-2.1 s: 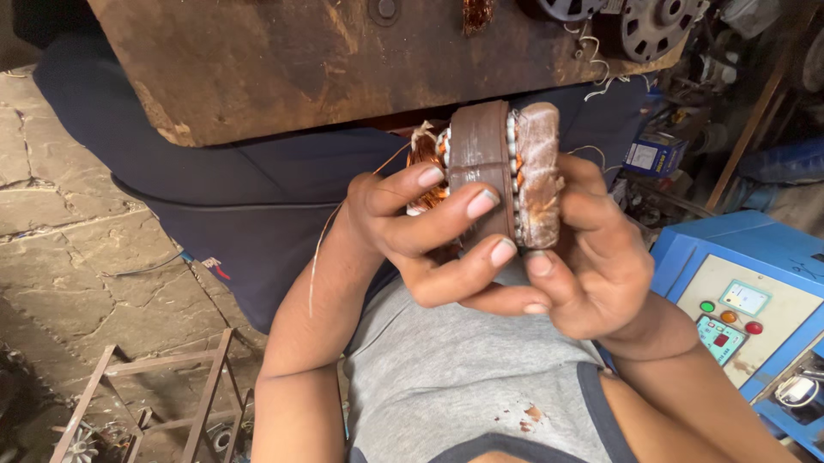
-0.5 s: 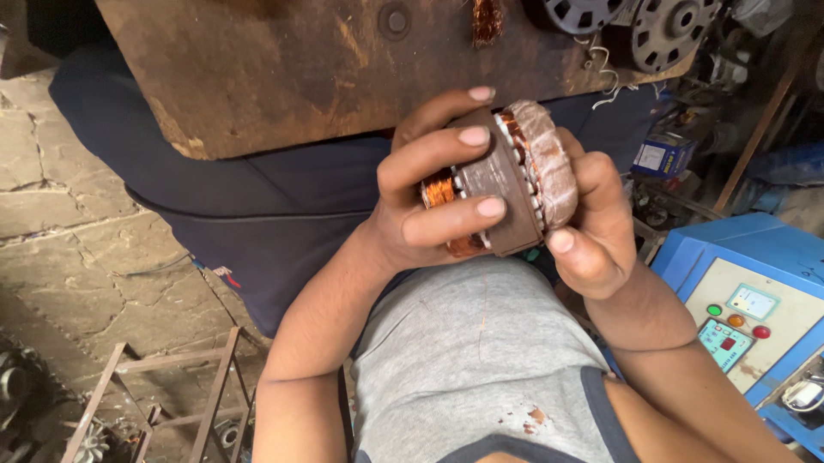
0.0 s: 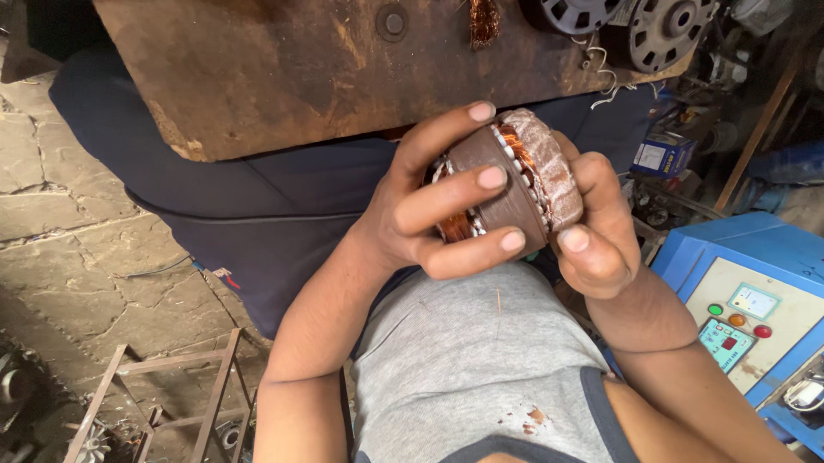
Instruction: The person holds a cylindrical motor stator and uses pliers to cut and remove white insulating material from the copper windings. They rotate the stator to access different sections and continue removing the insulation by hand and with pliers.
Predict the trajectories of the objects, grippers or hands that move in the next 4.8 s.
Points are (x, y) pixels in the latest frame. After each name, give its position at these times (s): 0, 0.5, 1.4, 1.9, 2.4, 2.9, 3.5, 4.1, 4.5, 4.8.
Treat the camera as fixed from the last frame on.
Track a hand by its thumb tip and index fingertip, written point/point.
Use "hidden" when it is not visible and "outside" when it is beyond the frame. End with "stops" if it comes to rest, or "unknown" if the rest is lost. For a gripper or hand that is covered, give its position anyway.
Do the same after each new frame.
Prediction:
copper-wound motor stator: (507, 183) (490, 180) (473, 148) (482, 145) (487, 141) (505, 156) (507, 157) (505, 157) (525, 189) (527, 183)
left hand: (521, 189)/(515, 232) (547, 231)/(475, 198) (510, 230)/(438, 96) (464, 183)/(473, 96) (468, 200)/(459, 81) (528, 258)/(457, 97) (533, 258)/(454, 99) (518, 242)/(466, 96) (534, 273)/(497, 122) (543, 259)/(496, 117)
right hand: (569, 237)/(557, 213) (556, 232)/(549, 200) (533, 207)/(518, 130) (547, 198)/(536, 127) (562, 187)/(561, 122) (579, 209)/(594, 161) (586, 213)/(602, 165) (591, 203)/(606, 182) (597, 238)/(619, 230) (572, 226)/(622, 222)

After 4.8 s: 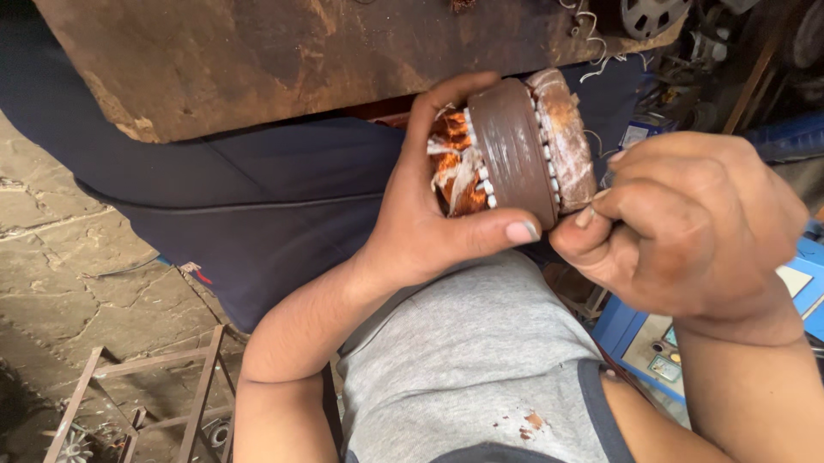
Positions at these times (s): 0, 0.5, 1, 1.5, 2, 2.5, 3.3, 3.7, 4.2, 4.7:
copper-wound motor stator: (512, 152) (499, 141) (502, 163) (539, 215) (559, 316) (552, 396) (544, 397) (535, 307) (374, 260) (458, 247)
teal-handled cutting pliers: (549, 228) (549, 228) (545, 223) (543, 221) (639, 324) (637, 382) (612, 371) (613, 380) outside (656, 325)
left hand: (531, 231)/(478, 83) (482, 181)/(510, 124) (485, 266)/(460, 70) (495, 335)/(501, 117) (538, 376)/(542, 273) (562, 417)/(513, 457) (552, 428)/(489, 437) (537, 388)/(463, 249) (375, 400)/(360, 178) (338, 338)/(488, 168)
right hand: (562, 197)/(615, 187) (562, 246)/(621, 231) (512, 241)/(538, 218) (521, 230)/(541, 209) (592, 321)/(597, 314) (581, 348)/(609, 330) (559, 353)/(578, 342) (554, 376)/(557, 367) (662, 418)/(647, 389) (606, 257)/(631, 271)

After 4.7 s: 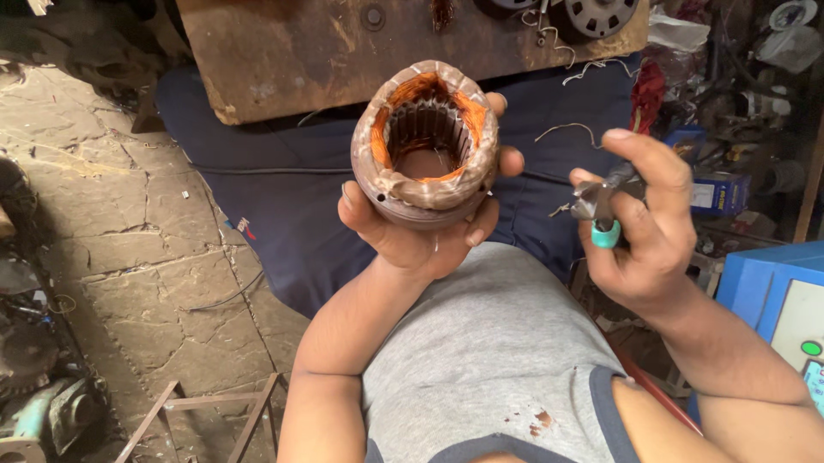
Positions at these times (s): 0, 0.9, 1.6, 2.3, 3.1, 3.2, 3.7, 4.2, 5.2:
copper-wound motor stator: (426, 144) (471, 184) (480, 181) (480, 173) (486, 150) (488, 153) (484, 165) (488, 172) (462, 168)
teal-handled cutting pliers: (603, 208) (594, 223) (595, 219) (581, 199) (591, 191) (593, 194) (594, 200) (593, 205) (790, 135)
left hand: (335, 188)/(451, 101) (383, 203)/(496, 134) (394, 192)/(500, 139) (392, 238)/(483, 135) (441, 226)/(476, 143) (443, 228)/(469, 129) (439, 235)/(480, 158) (435, 240)/(487, 163) (381, 198)/(485, 143)
right hand: (582, 196)/(595, 192) (655, 195)/(598, 184) (628, 182)/(616, 174) (516, 206)/(580, 191) (560, 236)/(571, 237) (562, 238)/(573, 240) (567, 241)/(576, 239) (561, 245)/(570, 246) (702, 170)/(708, 147)

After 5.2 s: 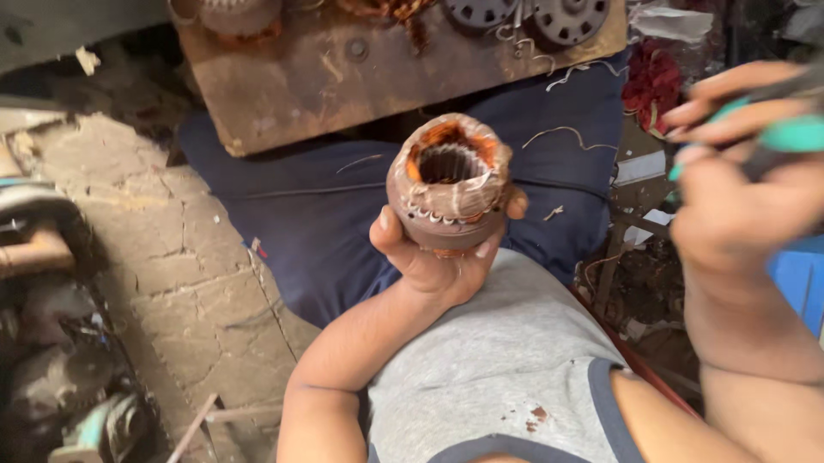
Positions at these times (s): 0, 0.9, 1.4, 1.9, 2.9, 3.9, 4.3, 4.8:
copper-wound motor stator: (449, 183) (488, 212) (501, 196) (494, 229) (518, 271) (484, 274) (491, 266) (493, 251)
teal-handled cutting pliers: (772, 122) (498, 221) stops
left hand: (375, 215)/(471, 158) (409, 180)/(525, 198) (455, 240)/(474, 151) (409, 195)/(536, 191) (471, 196)/(567, 248) (506, 305)/(495, 240) (497, 265)/(496, 231) (471, 230)/(492, 216)
right hand: (691, 164)/(690, 142) (525, 234)/(534, 196) (560, 230)/(567, 225) (567, 306)/(584, 286) (505, 226)/(508, 210) (523, 252)/(522, 257) (530, 281)/(540, 269) (533, 255)/(547, 269)

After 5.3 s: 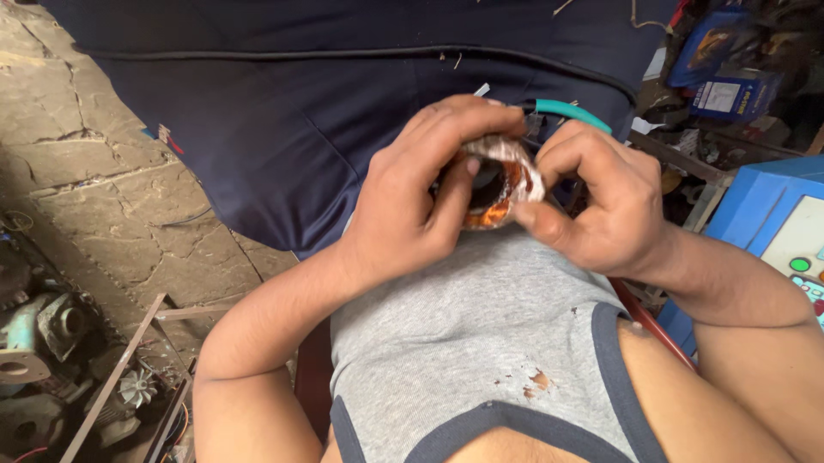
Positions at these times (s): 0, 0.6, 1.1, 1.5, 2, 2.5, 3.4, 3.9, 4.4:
copper-wound motor stator: (492, 183) (494, 218) (492, 197) (478, 202) (490, 219) (500, 226) (546, 167) (529, 171) (530, 171)
left hand: (463, 160)/(503, 120) (511, 219)/(500, 181) (502, 201)/(473, 190) (465, 162)/(475, 145) (473, 231)/(503, 145) (518, 204)/(526, 174) (521, 219)/(534, 101) (512, 226)/(518, 104) (532, 252)/(512, 105)
right hand: (517, 205)/(547, 182) (521, 225)/(546, 210) (499, 236)/(526, 209) (498, 202)/(523, 172) (481, 265)/(559, 243) (511, 263)/(579, 246) (640, 93)/(629, 142) (576, 211)/(611, 164) (601, 223)/(627, 201)

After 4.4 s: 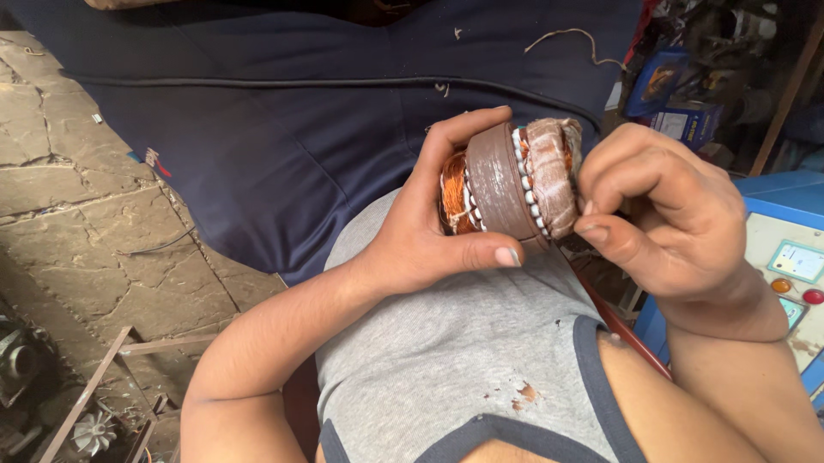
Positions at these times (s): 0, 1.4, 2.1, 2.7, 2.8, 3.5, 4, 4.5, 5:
copper-wound motor stator: (510, 184) (508, 190) (496, 180) (497, 199) (498, 202) (498, 201) (483, 209) (463, 154) (451, 142)
left hand: (514, 259)/(490, 124) (498, 195)/(504, 139) (504, 224)/(486, 132) (493, 224)/(490, 146) (495, 226)/(491, 148) (489, 224)/(491, 151) (467, 224)/(492, 155) (452, 215)/(420, 103) (479, 210)/(392, 103)
right hand: (576, 230)/(598, 211) (647, 194)/(657, 208) (516, 260)/(586, 205) (568, 239)/(586, 224) (567, 237)/(586, 230) (573, 214)/(592, 227) (718, 83)/(678, 157) (527, 207)/(570, 166) (543, 135)/(559, 125)

